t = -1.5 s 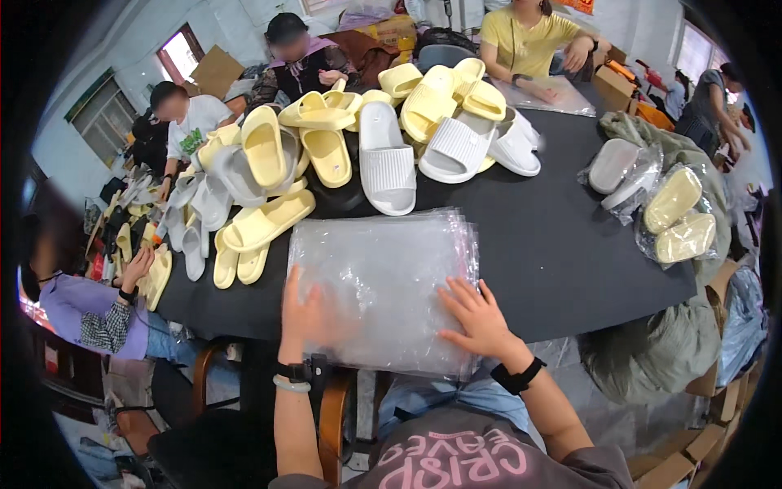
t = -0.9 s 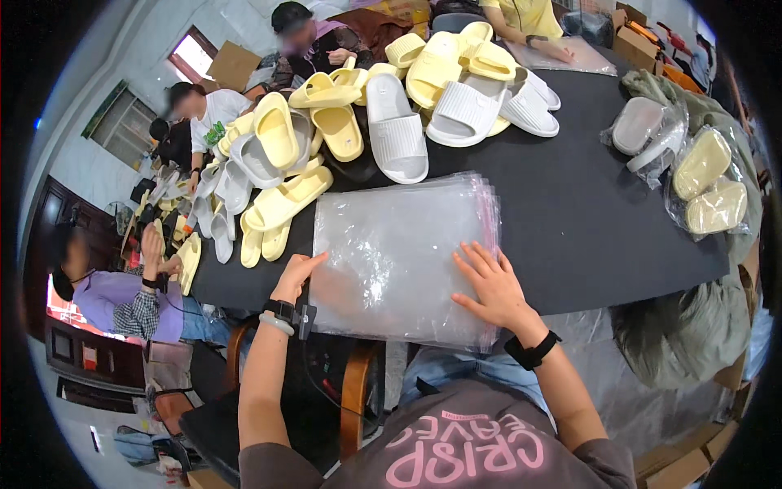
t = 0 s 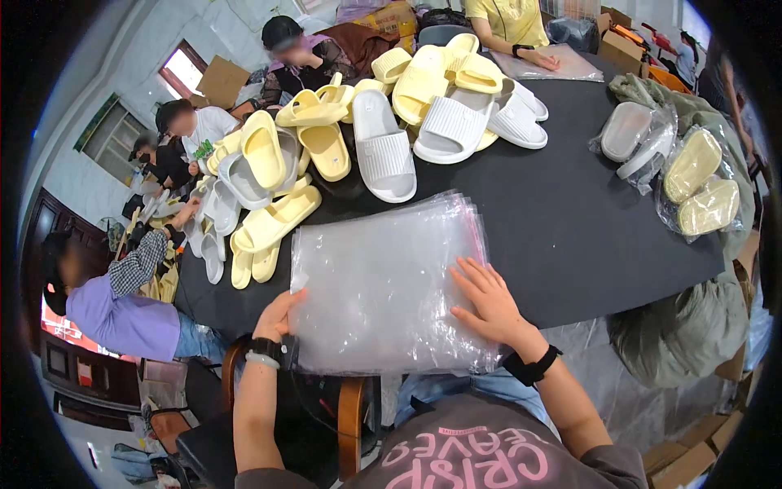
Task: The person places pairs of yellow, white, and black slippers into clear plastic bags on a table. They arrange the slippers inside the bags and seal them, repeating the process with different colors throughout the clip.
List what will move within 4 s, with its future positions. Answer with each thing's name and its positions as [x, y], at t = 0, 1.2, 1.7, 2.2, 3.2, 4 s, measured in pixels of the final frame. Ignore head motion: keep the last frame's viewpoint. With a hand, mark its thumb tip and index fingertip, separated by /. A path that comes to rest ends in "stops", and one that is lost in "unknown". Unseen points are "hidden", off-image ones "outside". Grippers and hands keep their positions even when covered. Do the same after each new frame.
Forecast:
stack of clear plastic bags: [389, 289] [424, 232] [446, 136] [454, 225] [469, 260] [465, 267]
left hand: [303, 290]/[313, 292] [302, 254]/[306, 245] [296, 212]/[302, 203] [331, 259]/[330, 244] [379, 251]/[382, 255] [425, 302]/[419, 271]
right hand: [456, 311]/[457, 269] [541, 201]/[530, 198] [587, 167]/[576, 177] [575, 219]/[575, 206] [540, 231]/[542, 237] [637, 225]/[656, 211]

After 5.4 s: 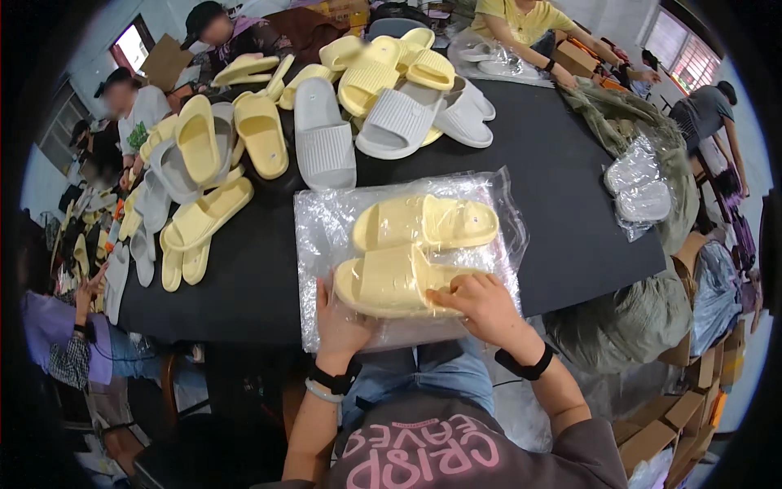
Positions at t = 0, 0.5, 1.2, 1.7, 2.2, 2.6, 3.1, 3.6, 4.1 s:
pair of yellow slippers: [418, 254] [406, 256] [407, 257] [407, 257] [407, 257] [407, 257] [411, 255] [583, 247] [447, 273]
clear plastic bag: [422, 254] [407, 259] [414, 264] [413, 266] [417, 267] [415, 265] [412, 265] stops
left hand: [380, 306]/[371, 276] [306, 305]/[302, 286] [305, 319]/[301, 299] [307, 317]/[300, 298] [308, 323]/[301, 302] [340, 288]/[331, 263] [350, 292]/[336, 264] [373, 301]/[350, 266] [373, 308]/[354, 272]
right hand: [462, 307]/[432, 291] [449, 333]/[434, 305] [508, 283]/[521, 255] [510, 308]/[523, 275] [541, 283]/[545, 257] [477, 275]/[466, 258] [423, 273]/[407, 261] [598, 267]/[592, 258] [446, 288]/[444, 270]

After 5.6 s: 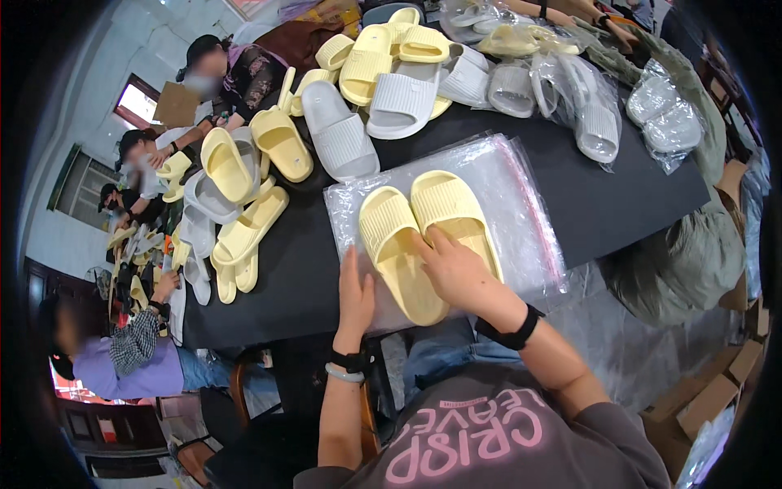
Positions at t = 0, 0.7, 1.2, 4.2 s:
pair of yellow slippers: [430, 242] [420, 247] [239, 193] [268, 185]
left hand: [369, 276]/[356, 250] [427, 258]/[410, 236] [216, 188]/[220, 187] outside
right hand: [430, 267]/[421, 240] [494, 250]/[494, 219] [492, 256]/[494, 222] unknown

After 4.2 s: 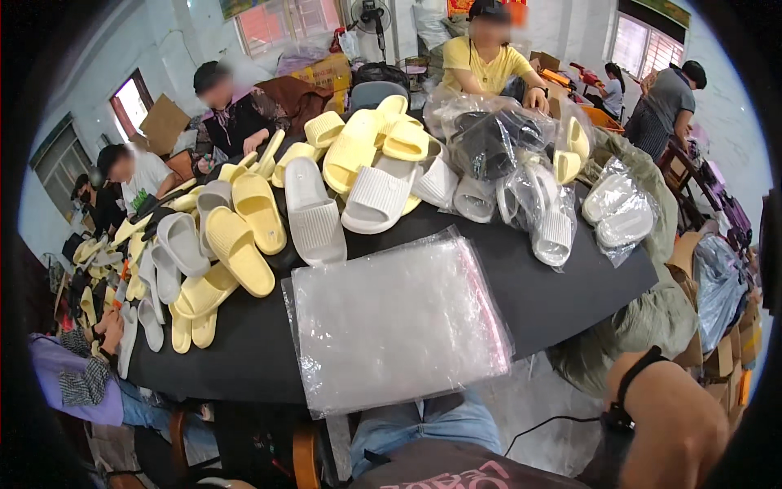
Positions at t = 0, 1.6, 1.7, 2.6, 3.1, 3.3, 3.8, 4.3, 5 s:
pair of grayish-white slippers: [544, 216] [542, 211] [540, 210] [549, 252] [398, 309] [399, 311] [400, 322] stops
clear plastic bag: [541, 216] [541, 209] [538, 208] [547, 266] [407, 304] [412, 306] [422, 319] [416, 321] [399, 327]
left hand: outside [405, 365]/[386, 336] [405, 365]/[386, 336] [407, 364]/[389, 334] [415, 374]/[395, 335] [403, 378]/[391, 343] [316, 372]/[310, 354] [316, 376]/[301, 355] [312, 381]/[298, 361]

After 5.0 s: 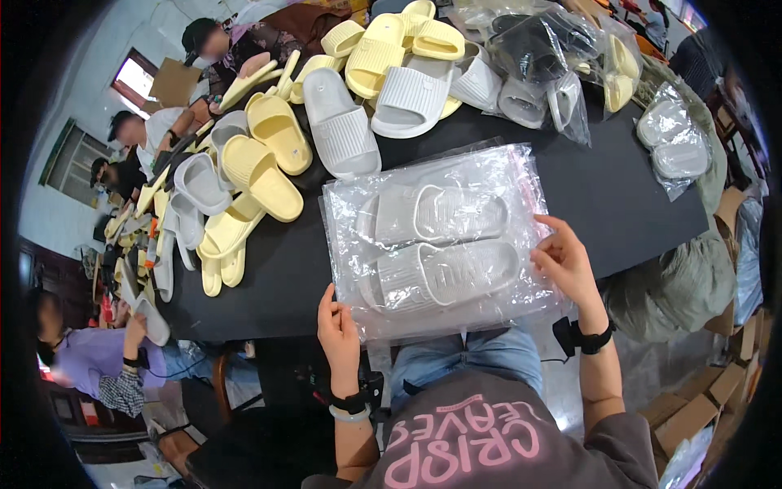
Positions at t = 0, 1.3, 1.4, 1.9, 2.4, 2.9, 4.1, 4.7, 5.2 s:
pair of grayish-white slippers: [440, 244] [452, 234] [475, 230] [599, 211] [441, 247] [443, 245] [200, 157] stops
left hand: [348, 310]/[331, 289] [379, 272]/[364, 251] [379, 272]/[364, 251] [412, 282]/[379, 251] [374, 277]/[364, 253] [456, 281]/[452, 251] [308, 204]/[298, 177] [353, 263]/[325, 236] [374, 286]/[350, 251]
right hand: [537, 253]/[539, 220] [467, 257]/[452, 248] [495, 249]/[485, 240] [620, 245]/[610, 232] [449, 278]/[451, 238] [508, 261]/[509, 235] [498, 271]/[499, 244] [518, 267]/[536, 225] [504, 263]/[520, 229]

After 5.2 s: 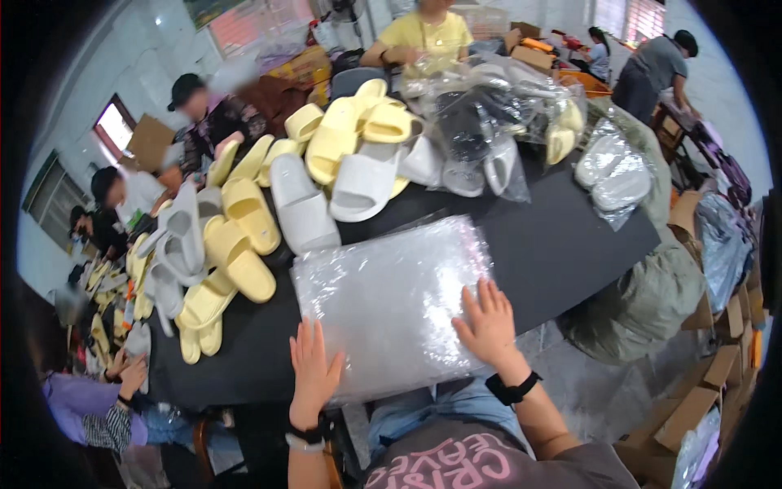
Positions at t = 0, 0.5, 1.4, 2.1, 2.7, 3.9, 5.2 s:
pair of black slippers: [470, 122] [470, 122] [475, 153] [395, 289] [382, 280] [403, 299] [392, 310]
clear plastic bag: [470, 120] [470, 120] [472, 157] [402, 274] [400, 274] [416, 307] [406, 318]
left hand: [341, 352]/[317, 323] [384, 360]/[367, 332] [388, 356]/[370, 330] [390, 354]/[373, 334] [390, 353]/[372, 338] [311, 374]/[302, 360] [314, 373]/[302, 357]
right hand: [457, 320]/[468, 288] [490, 277]/[487, 254] [571, 170]/[538, 156] [457, 309]/[447, 267] [414, 303]/[414, 293] [520, 313]/[504, 317] [405, 328]/[399, 319]

